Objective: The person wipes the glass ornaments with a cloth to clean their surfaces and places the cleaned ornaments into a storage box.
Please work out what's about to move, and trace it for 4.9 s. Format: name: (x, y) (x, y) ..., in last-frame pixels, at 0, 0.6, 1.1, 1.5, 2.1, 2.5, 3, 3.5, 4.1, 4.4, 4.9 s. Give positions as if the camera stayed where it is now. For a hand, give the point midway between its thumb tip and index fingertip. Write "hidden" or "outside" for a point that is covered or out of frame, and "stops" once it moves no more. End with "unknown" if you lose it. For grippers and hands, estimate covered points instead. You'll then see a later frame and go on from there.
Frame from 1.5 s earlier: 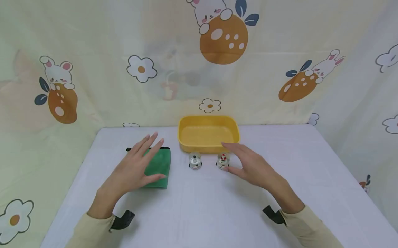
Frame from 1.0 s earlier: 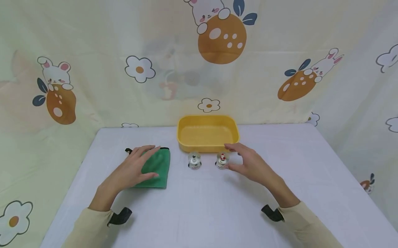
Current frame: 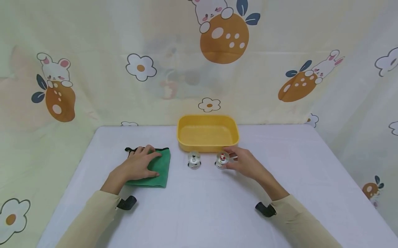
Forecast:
green cloth with black trim: (154, 167) (153, 169) (151, 168) (152, 165) (152, 161) (157, 157) (165, 151) (182, 149) (193, 151) (190, 151) (190, 151)
glass snow globe with red figure: (222, 161) (223, 160) (223, 160) (223, 161) (225, 160) (226, 154) (223, 147) (215, 143) (207, 143) (204, 144) (203, 143)
left hand: (168, 163) (167, 166) (163, 159) (163, 155) (162, 150) (164, 146) (172, 142) (187, 140) (198, 142) (195, 142) (196, 144)
right hand: (228, 157) (227, 157) (227, 158) (227, 160) (229, 159) (228, 154) (224, 149) (216, 146) (209, 144) (209, 146) (215, 146)

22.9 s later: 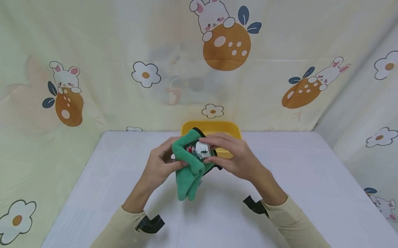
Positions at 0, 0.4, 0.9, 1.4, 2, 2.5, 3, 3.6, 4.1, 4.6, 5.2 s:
right hand: (210, 152) (210, 148) (209, 145) (209, 148) (210, 150) (211, 150) (211, 147) (211, 144) (210, 144) (209, 149) (211, 150)

